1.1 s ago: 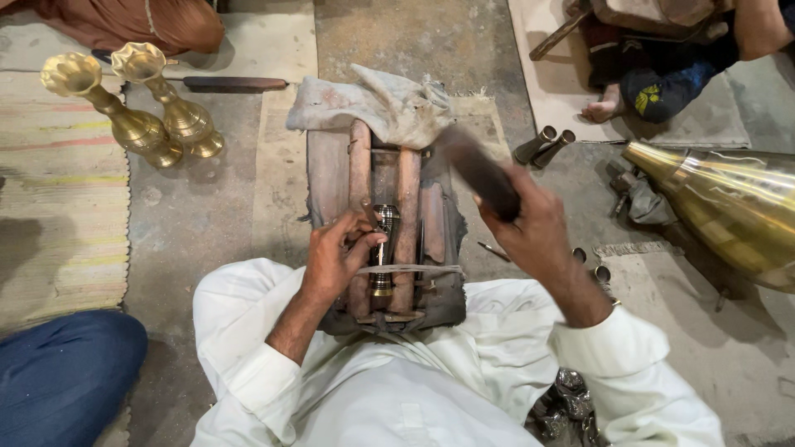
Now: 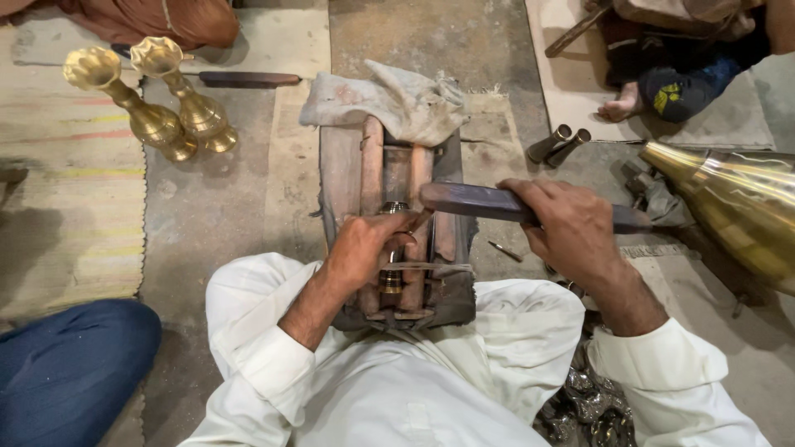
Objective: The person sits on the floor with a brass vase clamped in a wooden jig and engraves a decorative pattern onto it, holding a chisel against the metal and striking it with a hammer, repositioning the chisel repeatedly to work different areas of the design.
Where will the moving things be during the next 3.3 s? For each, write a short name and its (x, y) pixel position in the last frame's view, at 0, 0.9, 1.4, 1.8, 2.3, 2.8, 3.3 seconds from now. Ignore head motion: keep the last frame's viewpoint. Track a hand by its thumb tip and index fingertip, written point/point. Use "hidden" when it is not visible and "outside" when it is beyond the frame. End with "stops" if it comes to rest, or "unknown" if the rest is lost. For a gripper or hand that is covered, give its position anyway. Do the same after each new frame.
dark wooden mallet bar: (532, 207) (508, 219) (496, 196) (511, 196) (504, 208) (521, 219) (530, 230)
small metal engraving chisel: (414, 226) (384, 214) (387, 227) (387, 229) (397, 226) (420, 240) (416, 237)
left hand: (407, 238)/(413, 215) (394, 233)/(385, 215) (398, 241)/(383, 225) (401, 242)/(384, 232) (404, 239)/(395, 221) (416, 253)/(419, 227) (410, 246)/(416, 229)
right hand: (523, 221)/(507, 185) (514, 247)/(520, 224) (500, 214)/(505, 181) (503, 199)/(482, 179) (504, 228)/(492, 193) (525, 230)/(516, 201) (530, 243)/(521, 216)

